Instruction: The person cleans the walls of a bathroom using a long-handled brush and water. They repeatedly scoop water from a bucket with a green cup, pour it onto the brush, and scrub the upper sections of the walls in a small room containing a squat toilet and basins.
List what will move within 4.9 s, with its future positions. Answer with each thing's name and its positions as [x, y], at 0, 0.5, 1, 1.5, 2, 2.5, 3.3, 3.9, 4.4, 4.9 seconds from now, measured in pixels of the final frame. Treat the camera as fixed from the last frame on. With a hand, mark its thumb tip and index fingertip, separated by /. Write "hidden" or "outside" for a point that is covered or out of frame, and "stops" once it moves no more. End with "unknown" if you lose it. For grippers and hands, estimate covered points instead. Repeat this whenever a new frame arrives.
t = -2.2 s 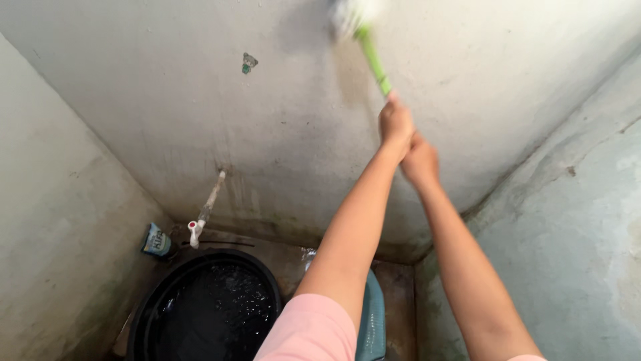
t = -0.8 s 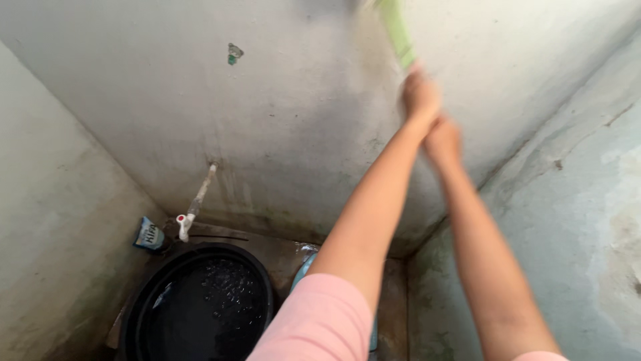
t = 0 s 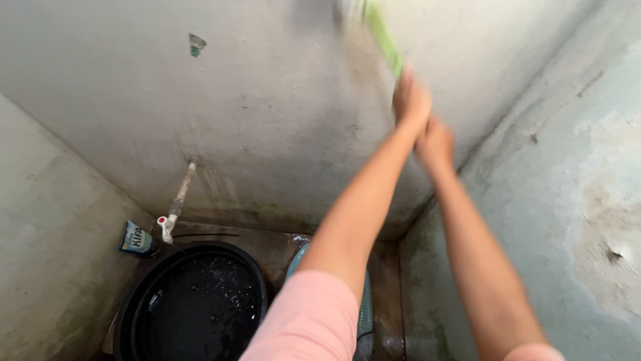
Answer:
green-handled toilet brush with white bristles: [391, 55] [391, 74] [388, 87] [403, 100] [378, 138] [369, 158] [298, 120] [334, 171] [383, 212] [306, 167]
left hand: [415, 86]/[408, 72] [410, 101]/[409, 97] [403, 113]/[401, 105] [416, 116]/[411, 110] [388, 150]/[387, 146] [378, 157]/[386, 174] [313, 131]/[327, 147] [344, 179]/[363, 196] [384, 222]/[383, 236] [310, 184]/[318, 188]
right hand: [415, 125]/[418, 127] [411, 144]/[413, 144] [397, 154]/[398, 154] [402, 160]/[399, 161] [381, 189]/[383, 190] [382, 197]/[389, 190] [332, 170]/[337, 163] [365, 219]/[368, 212] [379, 260]/[372, 268] [310, 219]/[305, 225]

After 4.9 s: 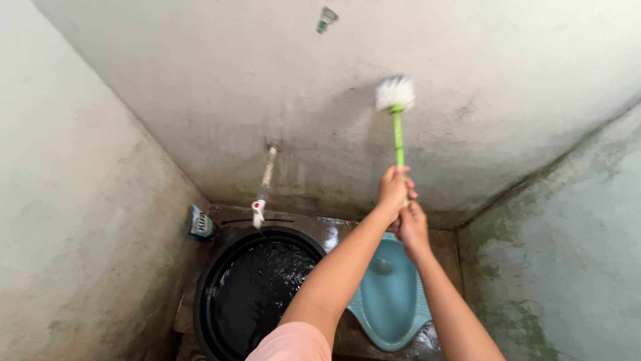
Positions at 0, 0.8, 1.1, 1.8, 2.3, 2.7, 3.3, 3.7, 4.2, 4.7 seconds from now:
green-handled toilet brush with white bristles: [400, 150] [367, 88] [329, 60] [436, 110] [426, 40] outside outside [312, 32] [325, 15] [338, 41]
left hand: [403, 169]/[411, 172] [371, 99]/[381, 108] [333, 76]/[345, 82] [441, 113]/[446, 124] [433, 55]/[430, 61] [436, 2]/[443, 16] outside [323, 45]/[338, 58] [331, 25]/[344, 36] [342, 44]/[355, 55]
right hand: [406, 204]/[400, 210] [382, 138]/[377, 141] [356, 118]/[349, 117] [451, 152]/[437, 165] [440, 103]/[432, 116] [444, 67]/[440, 75] [326, 35]/[323, 51] [344, 87]/[345, 108] [348, 77]/[343, 93] [366, 90]/[360, 104]

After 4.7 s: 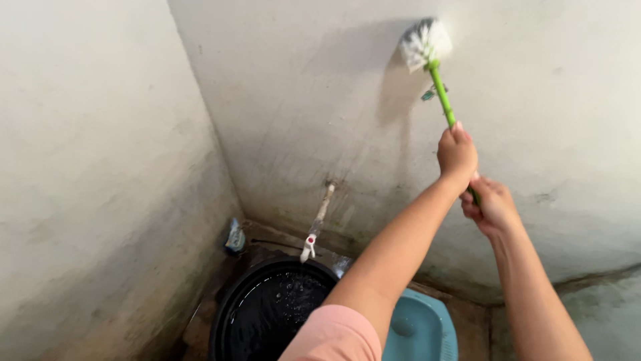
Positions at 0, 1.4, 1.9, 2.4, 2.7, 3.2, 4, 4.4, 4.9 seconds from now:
green-handled toilet brush with white bristles: [448, 110] [468, 280] outside outside hidden hidden hidden hidden hidden
left hand: [451, 113]/[457, 124] [476, 293]/[485, 310] outside outside unknown
right hand: [467, 161]/[458, 173] [482, 340]/[474, 347] outside outside unknown

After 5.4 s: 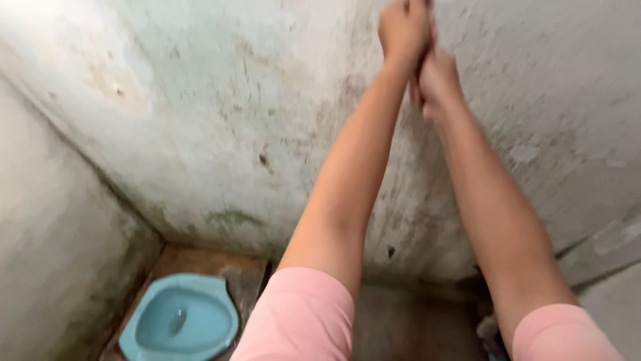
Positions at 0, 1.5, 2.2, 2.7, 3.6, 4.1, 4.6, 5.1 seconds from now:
green-handled toilet brush with white bristles: [419, 10] [347, 76] [338, 36] outside outside [391, 29] [418, 162] [437, 126]
left hand: [420, 9]/[421, 30] [354, 86]/[356, 104] [345, 53]/[352, 75] [346, 15]/[347, 37] outside [393, 58]/[394, 80] [424, 171]/[433, 186] [448, 137]/[468, 145]
right hand: [432, 48]/[411, 74] [357, 112]/[344, 118] [348, 79]/[325, 93] [347, 63]/[333, 67] outside [393, 82]/[387, 77] [437, 199]/[430, 203] [485, 176]/[469, 169]

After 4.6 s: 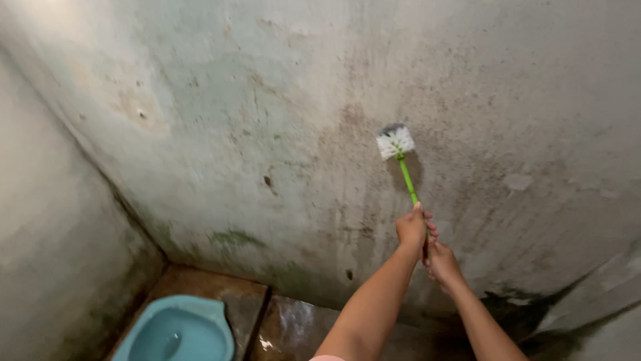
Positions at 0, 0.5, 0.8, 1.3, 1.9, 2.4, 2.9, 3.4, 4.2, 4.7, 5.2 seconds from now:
green-handled toilet brush with white bristles: [411, 188] [427, 154] [403, 144] [446, 167] [477, 162] [443, 157] [389, 117] [396, 124] [490, 149] [432, 128] [460, 143]
left hand: [417, 197]/[426, 211] [437, 164]/[456, 172] [403, 152]/[428, 165] [447, 173]/[474, 178] [475, 163]/[505, 169] [434, 155]/[460, 158] [395, 125]/[423, 129] [415, 129]/[435, 137] [490, 148]/[522, 161] [453, 131]/[483, 143] [471, 133]/[498, 148]
right hand: [429, 224]/[423, 228] [473, 202]/[459, 195] [451, 199]/[442, 199] [506, 215]/[493, 210] [551, 202]/[542, 200] [517, 189]/[502, 190] [467, 156]/[462, 154] [470, 168]/[466, 169] [566, 201]/[558, 194] [513, 175]/[503, 174] [541, 198]/[534, 192]

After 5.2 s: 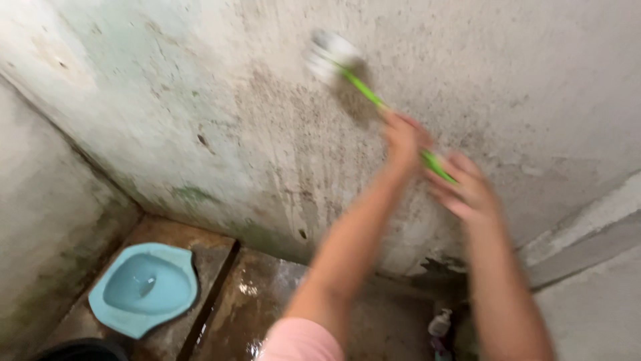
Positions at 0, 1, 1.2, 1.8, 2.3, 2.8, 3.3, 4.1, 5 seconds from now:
green-handled toilet brush with white bristles: [380, 104] [465, 164] [383, 72] [392, 46] [437, 192] [296, 274] outside outside outside
left hand: [389, 93]/[414, 112] [462, 151]/[485, 174] [399, 89]/[426, 109] [413, 66]/[437, 91] [440, 200]/[451, 217] [316, 273]/[318, 274] outside outside outside
right hand: [454, 169]/[455, 163] [513, 224]/[509, 224] [453, 151]/[453, 148] [455, 133]/[452, 132] [464, 258]/[457, 255] [323, 294]/[325, 289] outside outside outside

